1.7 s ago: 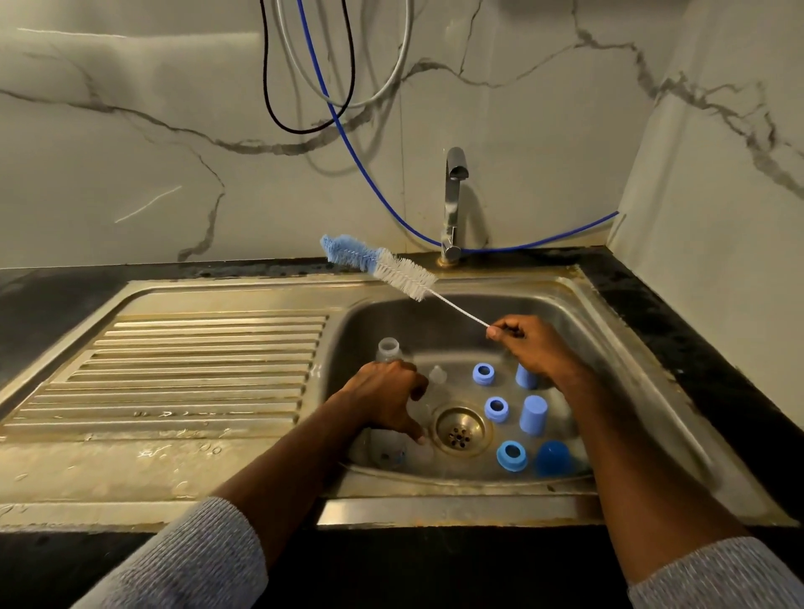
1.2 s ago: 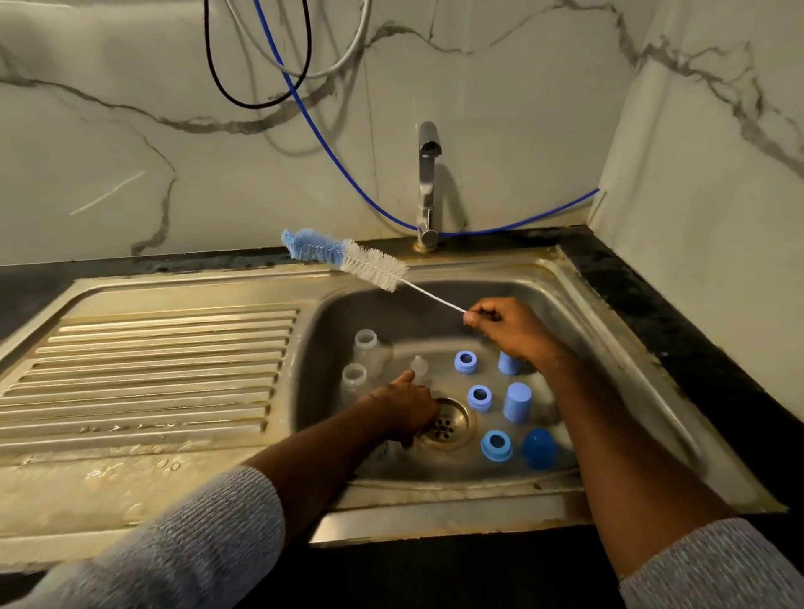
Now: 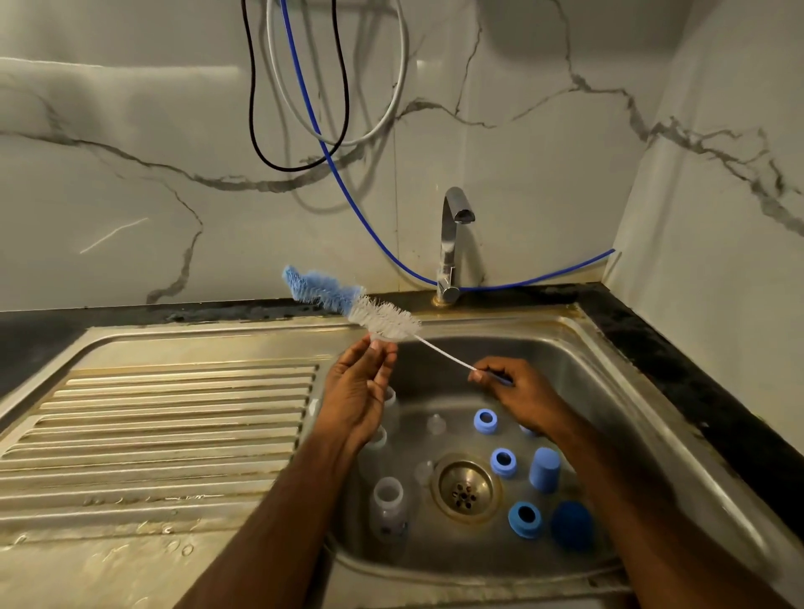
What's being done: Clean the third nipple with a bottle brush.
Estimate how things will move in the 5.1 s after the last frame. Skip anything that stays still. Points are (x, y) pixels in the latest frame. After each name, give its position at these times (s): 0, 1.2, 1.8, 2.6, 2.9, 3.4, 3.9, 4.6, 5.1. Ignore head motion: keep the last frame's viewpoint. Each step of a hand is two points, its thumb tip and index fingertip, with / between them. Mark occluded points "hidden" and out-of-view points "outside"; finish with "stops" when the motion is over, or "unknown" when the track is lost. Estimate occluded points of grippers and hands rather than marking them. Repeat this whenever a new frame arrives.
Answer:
blue and white bottle brush: (393, 324) (388, 332) (376, 318) (366, 327) (373, 329) (367, 327) (387, 312) (375, 319) (376, 324)
clear silicone bottle nipple: (378, 339) (379, 344) (381, 337) (369, 343) (375, 350) (376, 344) (362, 342) (376, 339) (374, 342)
right hand: (474, 374)/(469, 380) (475, 375)/(468, 382) (456, 387)/(450, 396) (443, 391)/(440, 403) (456, 389)/(459, 400) (444, 385)/(442, 409) (460, 380)/(461, 394) (455, 377)/(457, 388) (462, 375)/(464, 386)

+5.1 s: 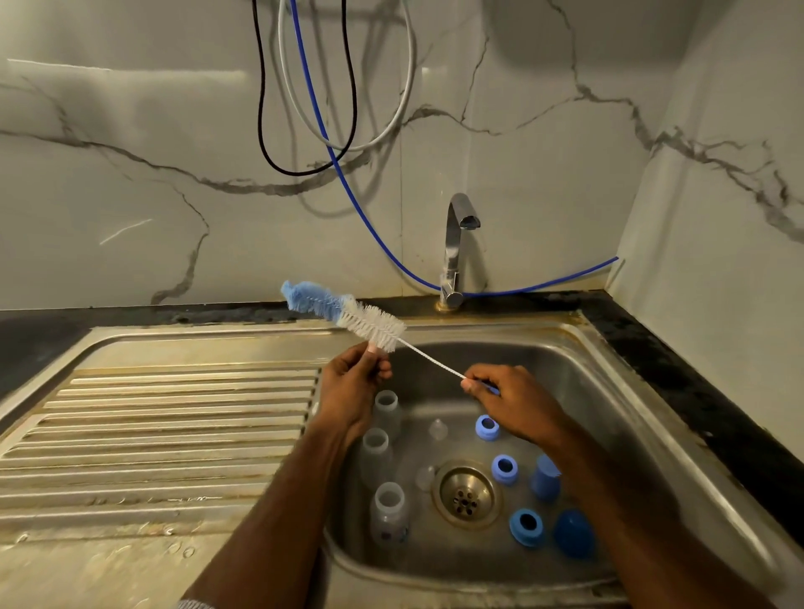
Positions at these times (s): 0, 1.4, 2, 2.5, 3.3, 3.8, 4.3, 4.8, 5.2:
blue and white bottle brush: (379, 328) (377, 324) (400, 301) (377, 333) (389, 329) (382, 325) (382, 317) (437, 311) (434, 323)
clear silicone bottle nipple: (378, 347) (394, 349) (380, 355) (377, 352) (364, 345) (366, 345) (394, 350) (452, 429) (471, 507)
left hand: (372, 350)/(385, 346) (400, 358)/(401, 356) (374, 351)/(377, 354) (376, 356)/(378, 353) (357, 345)/(362, 339) (358, 342)/(374, 342) (396, 358)/(390, 342) (457, 437)/(454, 424) (455, 505)/(470, 497)
right hand: (465, 380)/(467, 391) (457, 385)/(462, 397) (478, 372)/(476, 384) (463, 385)/(465, 396) (476, 384)/(476, 393) (462, 397)/(461, 413) (460, 390)/(457, 401) (514, 381)/(508, 391) (514, 384)/(511, 398)

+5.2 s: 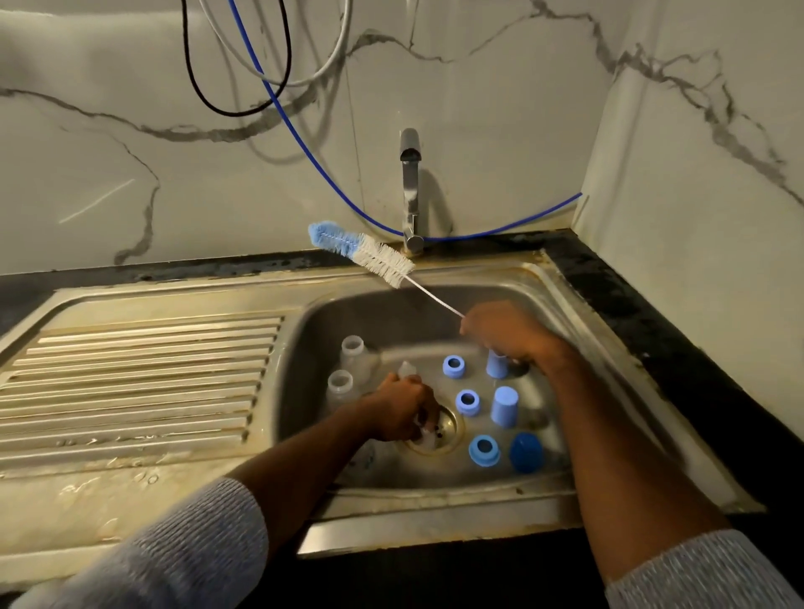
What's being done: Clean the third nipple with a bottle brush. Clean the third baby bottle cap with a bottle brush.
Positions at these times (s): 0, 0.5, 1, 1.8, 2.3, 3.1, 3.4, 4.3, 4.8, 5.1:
blue and white bottle brush: (388, 265) (394, 267) (411, 263) (347, 258) (345, 275) (356, 262) (359, 260) (353, 265) (363, 261) (364, 261)
clear silicone bottle nipple: (427, 434) hidden hidden (409, 457) stops
bright blue bottle screw ring: (484, 451) (484, 451) (485, 452) (360, 283) (346, 290) (351, 276) (355, 276) (354, 283) (348, 273) (347, 273)
left hand: (416, 434)/(429, 427) (406, 447)/(429, 427) (481, 462)/(495, 432) (359, 293)/(355, 279) (327, 280)/(365, 291) (348, 281)/(345, 267) (347, 283)/(352, 269) (350, 288)/(354, 276) (336, 278)/(346, 269) (346, 281)/(344, 266)
right hand: (467, 320)/(464, 334) (472, 321)/(470, 336) (489, 315)/(484, 328) (429, 315)/(425, 326) (433, 324)/(426, 333) (434, 318)/(436, 331) (439, 313)/(443, 329) (432, 323)/(432, 334) (440, 318)/(440, 331) (440, 317)/(443, 331)

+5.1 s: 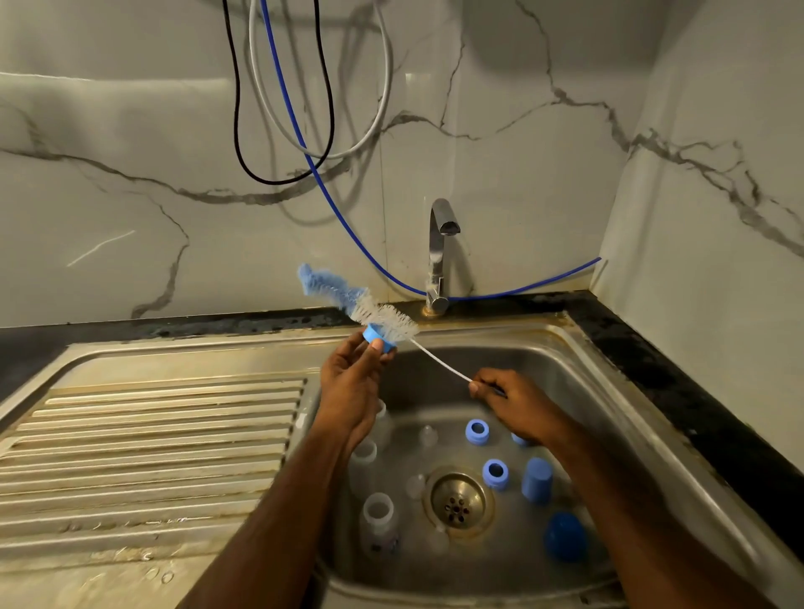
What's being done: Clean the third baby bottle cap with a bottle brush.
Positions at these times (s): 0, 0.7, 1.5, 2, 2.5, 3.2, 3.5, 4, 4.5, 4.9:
bright blue bottle screw ring: (379, 338) (373, 336) (370, 343) (375, 347) (376, 349) (388, 346) (383, 345) (369, 342) (372, 340) (395, 350)
left hand: (379, 346)/(376, 330) (364, 340)/(370, 331) (377, 352)/(366, 335) (391, 350)/(374, 337) (368, 345)/(379, 337) (389, 355)/(383, 335) (390, 357)/(377, 338) (366, 344)/(361, 334) (362, 342)/(371, 330) (386, 355)/(391, 336)

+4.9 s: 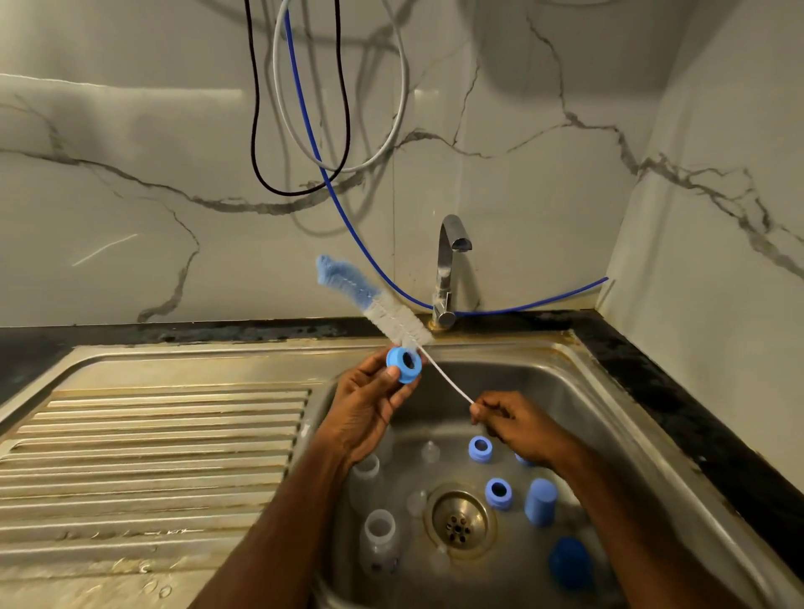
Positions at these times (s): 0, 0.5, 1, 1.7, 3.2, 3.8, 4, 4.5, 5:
blue and white bottle brush: (403, 325) (390, 334) (403, 346) (431, 352) (439, 346) (419, 363) (420, 376) (406, 366) (398, 380)
bright blue bottle screw ring: (403, 364) (376, 354) (371, 354) (493, 449) (524, 564) stops
dark blue dome bottle cap: (570, 564) (570, 564) (570, 564) (570, 564) (576, 554) (316, 360) (323, 359) (320, 355) (316, 358)
left hand: (393, 370)/(398, 350) (367, 360)/(370, 345) (365, 359)/(367, 343) (497, 467)/(493, 433) (567, 563)/(577, 530) (312, 362)/(307, 354) (323, 363)/(319, 351) (317, 358)/(317, 340) (317, 349)/(305, 339)
right hand: (472, 409)/(470, 425) (473, 402)/(471, 414) (486, 404)/(485, 415) (520, 405)/(523, 417) (528, 398)/(524, 411) (511, 409)/(508, 415) (518, 418)/(513, 424) (504, 400)/(505, 402) (501, 395)/(503, 394)

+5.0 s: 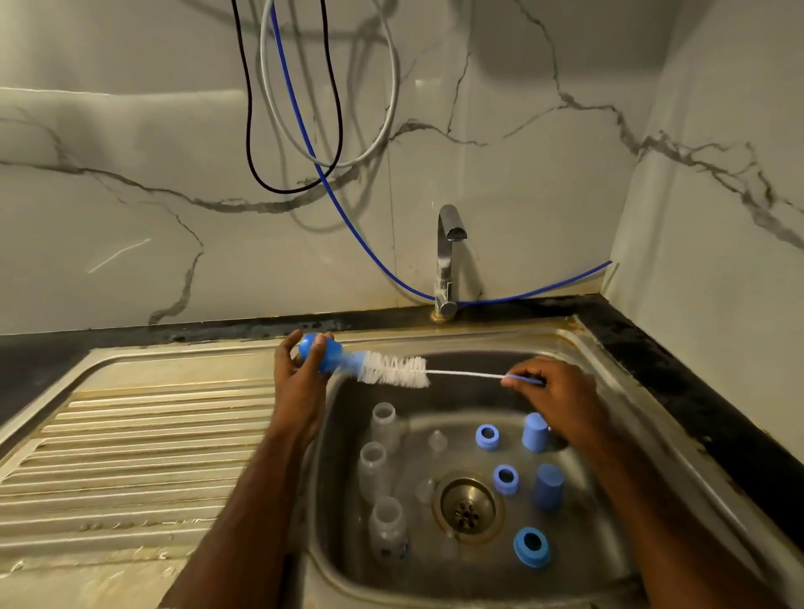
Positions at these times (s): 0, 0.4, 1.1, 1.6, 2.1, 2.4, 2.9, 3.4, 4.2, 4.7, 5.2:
blue and white bottle brush: (401, 370) (380, 360) (403, 368) (386, 354) (379, 365) (394, 365) (394, 369) (399, 353) (389, 356) (388, 363) (396, 362)
dark blue dome bottle cap: (319, 352) (297, 343) (318, 343) (302, 336) (299, 336) (308, 339) (311, 342) (312, 341) (304, 333) (305, 335) (313, 339)
left hand: (319, 343)/(308, 334) (292, 336)/(294, 330) (323, 345)/(309, 321) (295, 336)/(298, 331) (293, 338)/(289, 326) (303, 339)/(292, 327) (301, 341)/(301, 333) (306, 335)/(307, 332) (300, 339)/(297, 320) (299, 339)/(295, 329) (300, 336)/(308, 328)
right hand: (503, 382)/(505, 381) (482, 415)/(497, 406) (504, 379)/(503, 383) (483, 411)/(498, 407) (485, 401)/(494, 418) (497, 381)/(495, 385) (501, 385)/(498, 387) (504, 370)/(509, 380) (485, 393)/(504, 418) (489, 396)/(492, 410) (502, 369)/(509, 392)

